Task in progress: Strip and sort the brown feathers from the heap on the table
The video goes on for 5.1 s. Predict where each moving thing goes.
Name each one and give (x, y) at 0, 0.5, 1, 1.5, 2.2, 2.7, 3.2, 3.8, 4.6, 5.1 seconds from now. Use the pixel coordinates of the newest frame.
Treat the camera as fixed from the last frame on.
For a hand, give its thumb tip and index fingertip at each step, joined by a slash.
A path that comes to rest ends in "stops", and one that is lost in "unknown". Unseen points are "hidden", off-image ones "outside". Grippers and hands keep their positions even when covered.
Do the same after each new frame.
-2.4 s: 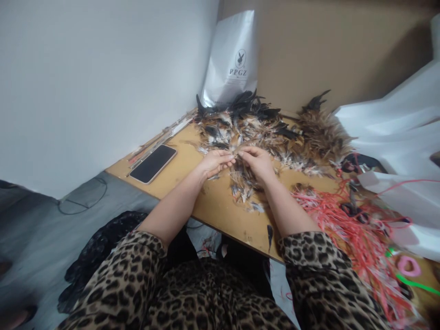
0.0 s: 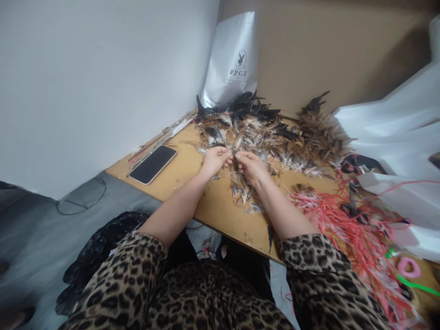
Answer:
small brown and white feather: hidden hidden hidden hidden (219, 172) (238, 157) (238, 163) (234, 153) (239, 153) hidden
left hand: (232, 154)/(231, 155) (236, 157)/(236, 158) (235, 158)/(236, 158) (239, 161)/(238, 163) (223, 145)/(223, 146) (230, 150)/(230, 150) (235, 154)/(235, 156) (226, 149)/(227, 147) (234, 161)/(236, 160) (236, 157)/(235, 157)
right hand: (237, 155)/(238, 155) (238, 155)/(240, 155) (240, 152)/(240, 153) (238, 155)/(240, 159) (220, 176)/(220, 179) (239, 165)/(241, 164) (240, 168)/(241, 167) (235, 155)/(236, 153) (243, 157)/(241, 156) (240, 153)/(241, 153)

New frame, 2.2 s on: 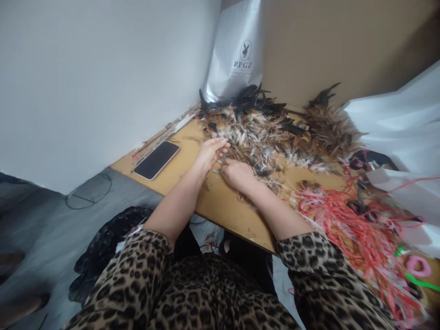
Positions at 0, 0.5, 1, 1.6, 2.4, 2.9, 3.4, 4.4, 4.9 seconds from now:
bunch of brown feathers: (232, 150) (236, 151) (241, 157) (236, 149) (242, 151) (241, 152) stops
small brown and white feather: (223, 168) (242, 152) (242, 158) (238, 148) (243, 148) hidden hidden hidden hidden
left hand: (227, 140)/(227, 141) (234, 145)/(234, 146) (239, 149)/(239, 151) (230, 144)/(231, 142) (238, 156)/(240, 155) (240, 152)/(239, 152) (242, 153)/(241, 154) (234, 147)/(233, 147) (236, 149)/(235, 150)
right hand: (224, 172)/(224, 175) (244, 160)/(246, 159) (244, 164)/(246, 162) (239, 150)/(240, 149) (248, 152)/(246, 151) (245, 148)/(245, 148) (245, 149)/(245, 151) (250, 164)/(250, 167) (246, 164)/(246, 166)

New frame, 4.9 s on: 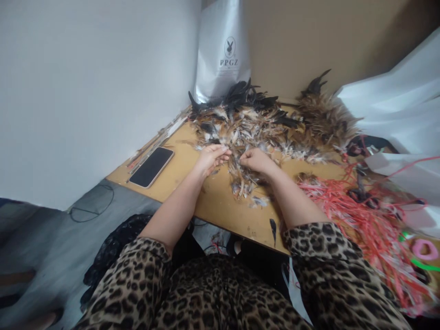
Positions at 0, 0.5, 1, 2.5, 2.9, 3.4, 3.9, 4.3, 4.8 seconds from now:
brown feather with grey down: (239, 159) (240, 148) (235, 149) (234, 146) (232, 147) hidden hidden hidden hidden
left hand: (228, 149)/(228, 150) (229, 151)/(230, 151) (233, 155)/(234, 155) (232, 153)/(232, 153) (234, 156)/(235, 157) (233, 157)/(234, 156) (234, 152)/(233, 155) stops
right hand: (240, 163)/(241, 165) (240, 153)/(243, 147) (234, 151)/(239, 152) (237, 147)/(240, 149) (234, 148)/(240, 151) (234, 148)/(238, 149) (234, 148)/(237, 150) (235, 146)/(238, 149) (237, 143)/(242, 151)

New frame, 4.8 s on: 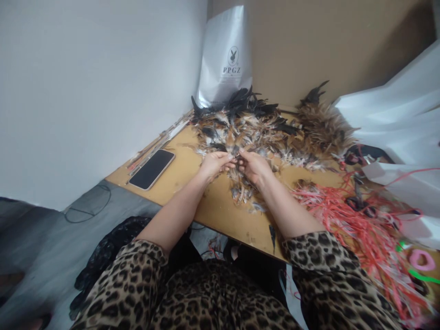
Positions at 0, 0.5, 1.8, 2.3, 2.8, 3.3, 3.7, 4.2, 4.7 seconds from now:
left hand: (234, 157)/(234, 159) (236, 159)/(235, 161) (237, 161)/(236, 163) (236, 160)/(235, 162) (234, 157)/(235, 158) (236, 156)/(236, 160) (239, 159)/(239, 163) (230, 155)/(233, 153) (225, 150)/(227, 150)
right hand: (238, 148)/(243, 156) (238, 147)/(244, 159) (235, 154)/(240, 160) (236, 155)/(239, 156) (233, 157)/(236, 155) (236, 154)/(238, 157) (237, 153)/(241, 159) (231, 159)/(233, 150) (240, 156)/(240, 152)

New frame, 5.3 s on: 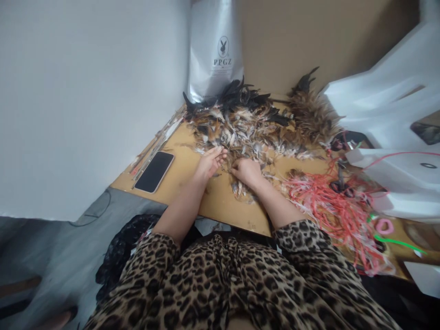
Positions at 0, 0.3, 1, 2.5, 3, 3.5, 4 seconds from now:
small brown feather: (232, 168) (234, 163) (241, 161) (232, 158) hidden hidden hidden
left hand: (221, 149)/(223, 148) (221, 149)/(223, 148) (222, 149)/(223, 149) (230, 165)/(233, 164) (233, 165)/(234, 165) (229, 161)/(231, 162) (233, 164)/(234, 165)
right hand: (231, 169)/(233, 169) (234, 162)/(234, 164) (242, 162)/(244, 164) (234, 161)/(234, 160) (235, 158)/(235, 163) (237, 158)/(238, 161) (234, 160)/(235, 164)

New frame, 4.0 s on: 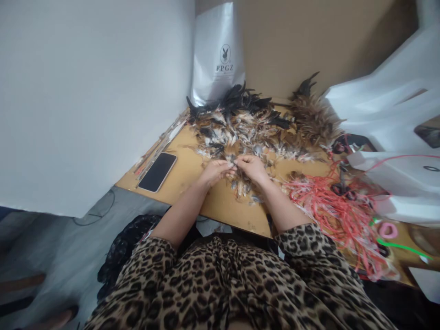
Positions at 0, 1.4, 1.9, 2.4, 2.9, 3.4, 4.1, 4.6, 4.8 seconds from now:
small tan feather: hidden hidden hidden hidden hidden hidden (232, 171) (235, 161) (234, 159)
left hand: (233, 165)/(234, 166) (234, 164)/(234, 167) (237, 168)/(237, 169) (236, 168)/(235, 171) (228, 161)/(230, 161) (230, 163)/(231, 163) (217, 153)/(218, 153) (222, 156)/(224, 157) (229, 161)/(230, 163)
right hand: (234, 161)/(235, 165) (233, 159)/(234, 160) (233, 161)/(240, 167) (231, 161)/(242, 169) (231, 163)/(231, 156) (228, 166)/(229, 160) (233, 171)/(233, 172) (234, 162)/(234, 165) (235, 160)/(236, 162)

